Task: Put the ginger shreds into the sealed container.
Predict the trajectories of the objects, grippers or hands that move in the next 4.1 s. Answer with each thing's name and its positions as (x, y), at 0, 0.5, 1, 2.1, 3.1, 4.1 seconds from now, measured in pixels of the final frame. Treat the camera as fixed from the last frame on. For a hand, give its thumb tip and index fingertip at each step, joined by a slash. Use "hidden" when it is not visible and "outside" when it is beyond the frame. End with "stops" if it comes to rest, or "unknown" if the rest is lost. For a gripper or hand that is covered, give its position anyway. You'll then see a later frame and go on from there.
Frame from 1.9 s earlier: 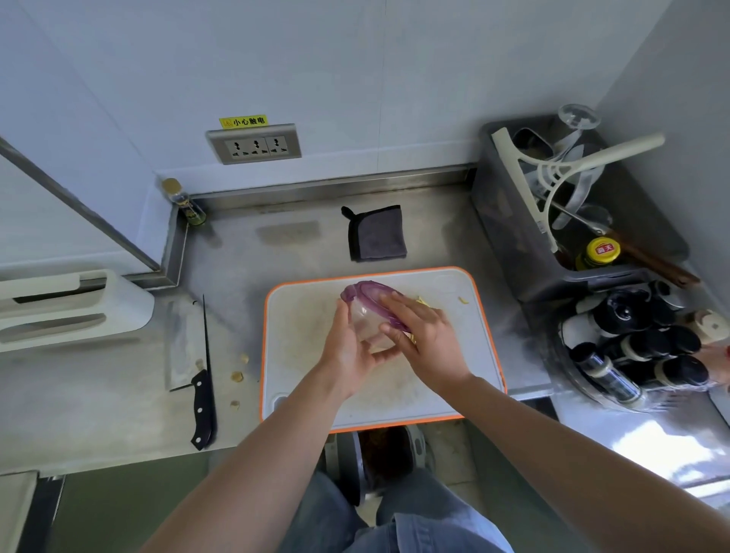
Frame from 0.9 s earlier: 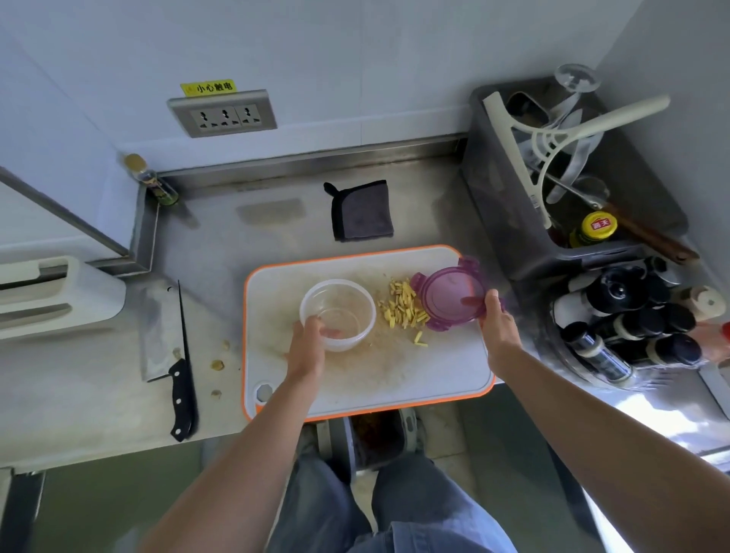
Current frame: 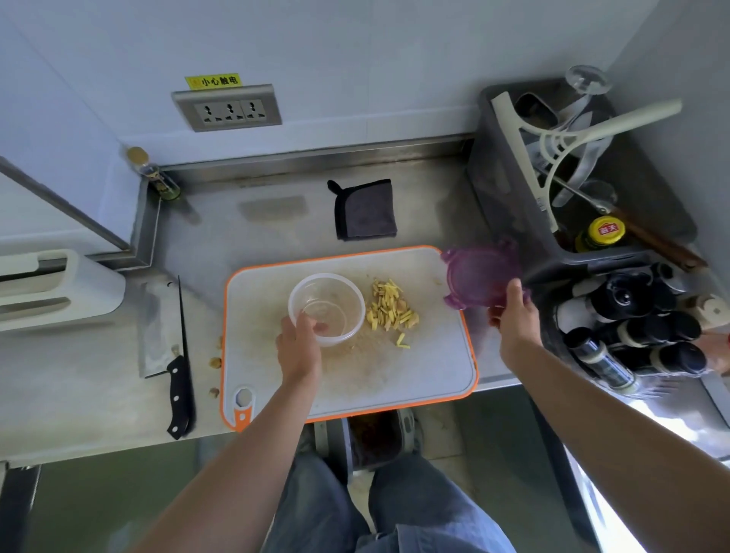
clear round plastic container: (326, 310) (354, 325) (364, 355) (407, 465) (412, 434) (407, 433)
purple snap-on lid: (480, 277) (498, 313) (511, 334) stops
pile of yellow ginger shreds: (390, 309) (390, 309) (390, 309) (390, 309) (390, 319) (381, 329)
left hand: (304, 314)/(315, 313) (333, 325)/(335, 320) (341, 358)/(344, 351) (372, 461)/(367, 470) (381, 444)/(382, 445) (376, 431)/(375, 434)
right hand: (512, 280)/(496, 292) (524, 327)/(527, 320) (475, 353)/(473, 317) (423, 432)/(418, 428) (402, 331)/(401, 296) (383, 302)/(372, 286)

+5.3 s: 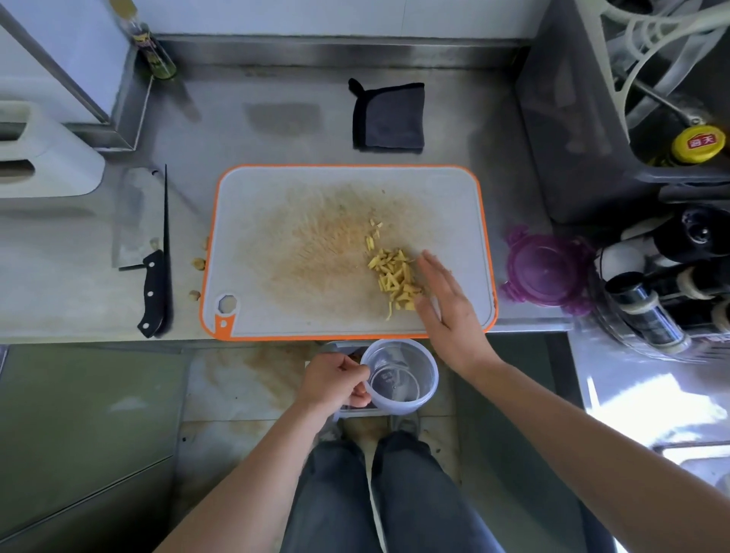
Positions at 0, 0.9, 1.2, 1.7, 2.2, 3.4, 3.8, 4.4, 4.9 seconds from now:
clear round plastic container: (398, 374) (394, 379) (392, 379) (388, 379) (384, 379) (378, 380) stops
pile of yellow ginger shreds: (395, 275) (393, 277) (389, 278) (387, 282) (378, 326) (375, 352) (369, 362) stops
left hand: (362, 375)/(363, 378) (355, 374)/(351, 381) (355, 371)/(350, 378) (348, 371)/(346, 377) (345, 367)/(343, 373) (337, 365)/(338, 370) stops
right hand: (420, 294)/(419, 258) (419, 325)/(403, 294) (420, 315)/(407, 279) (391, 277)/(381, 242) (394, 325)/(373, 301) (375, 325)/(362, 305) (386, 331)/(366, 320) (385, 336)/(372, 298) (369, 247)/(371, 211)

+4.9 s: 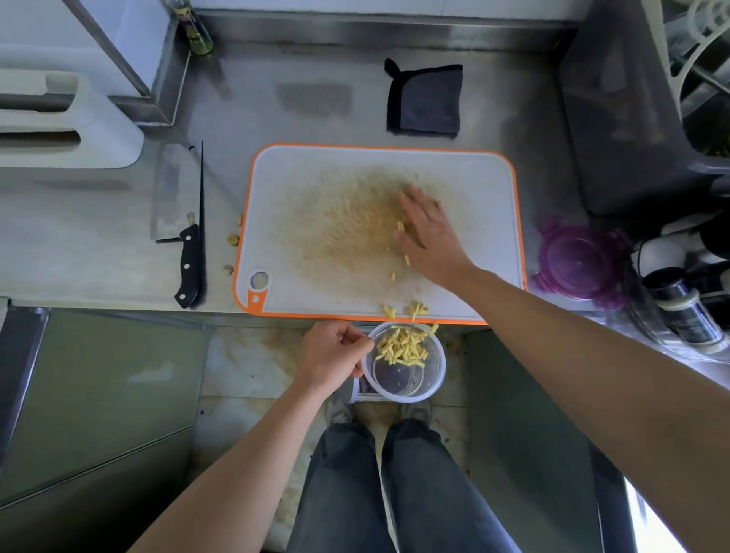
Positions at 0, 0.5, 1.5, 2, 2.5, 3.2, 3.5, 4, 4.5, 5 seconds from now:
clear round plastic container: (403, 361) (403, 362) (410, 362) (405, 366) (407, 364) (433, 376) (467, 348) (463, 284) (408, 238) (408, 259)
purple snap-on lid: (578, 262) (578, 262) (578, 262) (578, 262) (578, 262) (578, 262) (578, 262) (566, 276) (536, 195) (418, 245)
pile of yellow ginger shreds: (401, 345) (402, 346) (404, 349) (402, 351) (402, 350) (429, 362) (468, 332) (463, 264) (404, 236) (411, 255)
left hand: (366, 343)/(366, 349) (364, 344)/(365, 350) (370, 344)/(372, 351) (374, 340)/(373, 347) (373, 343)/(373, 349) (391, 357)/(391, 362) (414, 326)/(416, 333) (415, 276)/(419, 278) (370, 252)/(370, 254) (358, 259)/(371, 266)
right hand: (400, 231)/(403, 195) (394, 269)/(380, 238) (409, 321)/(391, 292) (412, 349)/(393, 316) (412, 338)/(391, 312) (502, 283)/(482, 263) (551, 293)/(552, 259) (533, 311)/(537, 279) (605, 192)/(596, 173) (475, 247)/(455, 234)

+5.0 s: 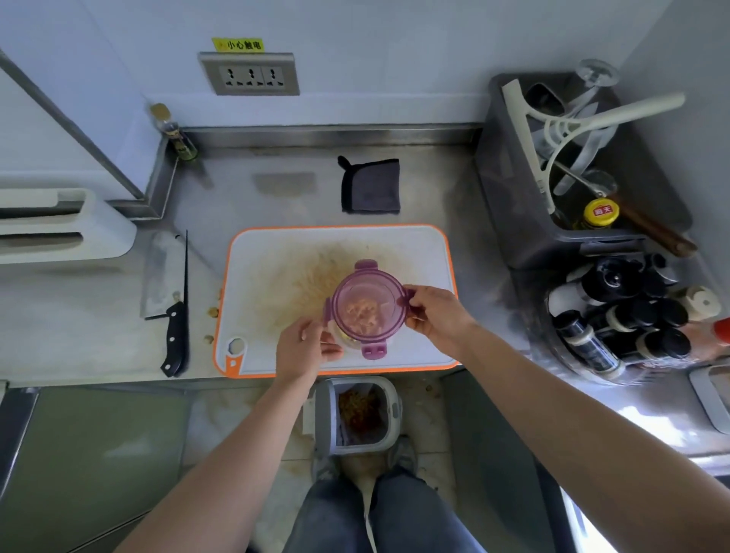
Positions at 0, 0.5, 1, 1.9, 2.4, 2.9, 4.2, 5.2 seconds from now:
clear round plastic container: (360, 319) (360, 319) (358, 321) (354, 319) (349, 318) (352, 320) (341, 320) (351, 320)
purple snap-on lid: (370, 306) (364, 315) (361, 318) (357, 317) (352, 318) (354, 319) (348, 317) (354, 318)
left hand: (318, 322)/(330, 327) (339, 318)/(330, 322) (338, 312)/(316, 315) (349, 307)/(325, 276) (342, 304)/(324, 283) (341, 304)/(326, 277) (331, 322)/(328, 344) (337, 318)/(323, 351)
right hand: (413, 305)/(396, 296) (387, 306)/(395, 301) (383, 309)/(393, 292) (367, 313)/(371, 281) (356, 299)/(360, 275) (356, 295)/(360, 267) (349, 333)/(346, 297) (367, 309)/(383, 303)

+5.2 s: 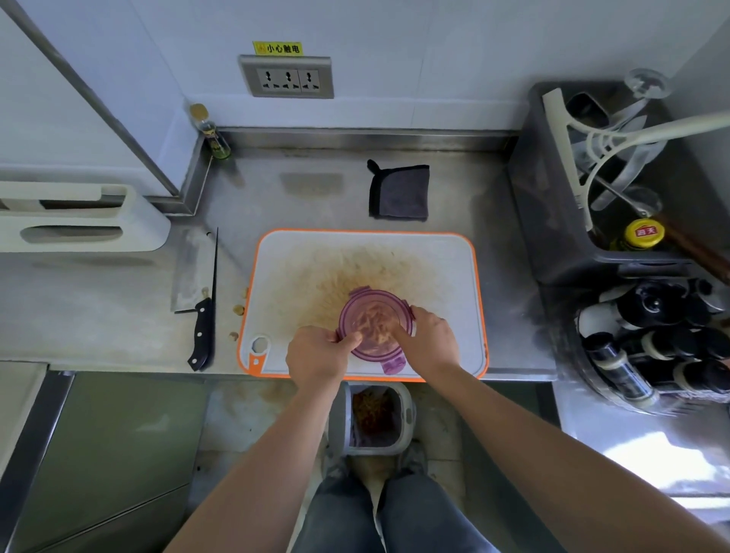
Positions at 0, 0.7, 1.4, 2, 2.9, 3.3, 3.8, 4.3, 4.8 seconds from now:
clear round plastic container: (374, 328) (374, 328) (369, 329) (371, 329) (496, 310) (542, 319) stops
purple snap-on lid: (376, 326) (377, 326) (372, 326) (374, 326) (501, 303) (550, 310) stops
pile of yellow ginger shreds: (374, 325) (376, 324) (368, 328) (418, 322) (495, 313) (538, 317) stops
left hand: (360, 325)/(344, 357) (359, 328)/(335, 357) (361, 327)/(340, 354) (361, 327)/(343, 353) (434, 315)/(437, 320) (400, 341)/(411, 344) (339, 331)/(328, 307) (362, 331)/(354, 301) (331, 337)/(319, 313)
right hand: (390, 318)/(406, 312) (381, 347)/(381, 281) (386, 375)/(374, 314) (358, 297)/(361, 284) (520, 306)/(512, 317) (548, 326)/(535, 333) (442, 315)/(443, 287) (426, 321)/(436, 288) (393, 331)/(400, 296)

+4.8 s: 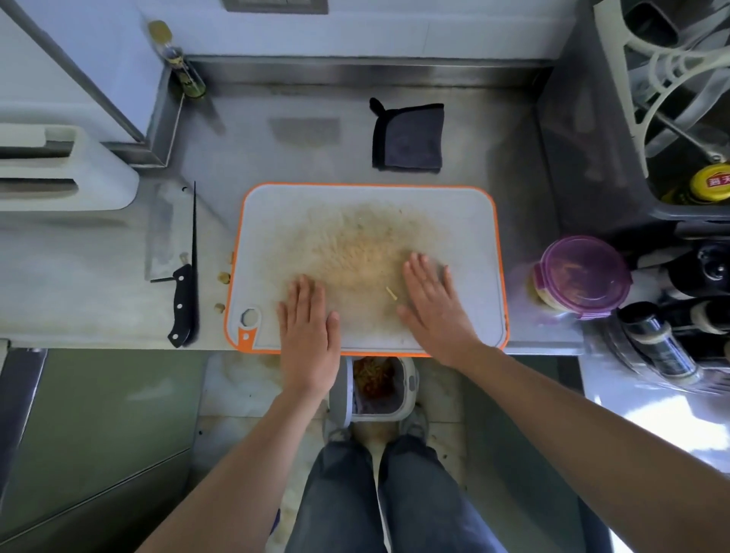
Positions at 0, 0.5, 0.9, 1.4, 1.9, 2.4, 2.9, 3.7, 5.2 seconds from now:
single ginger shred: (391, 293) (391, 293) (391, 293) (391, 293) (391, 293) (401, 371) hidden hidden hidden
left hand: (331, 310)/(317, 281) (331, 324)/(351, 369) (328, 339)/(359, 361) (327, 339)/(360, 360) (342, 338)/(378, 362) (348, 328)/(388, 364) (359, 333)/(388, 362) (348, 342)/(365, 359) (291, 359)/(302, 364)
right hand: (402, 302)/(410, 261) (389, 352)/(370, 315) (391, 364)/(374, 322) (405, 371)/(385, 337) (409, 350)/(400, 309) (414, 376)/(390, 352) (418, 366)/(399, 336) (417, 365)/(389, 343) (377, 339)/(356, 304)

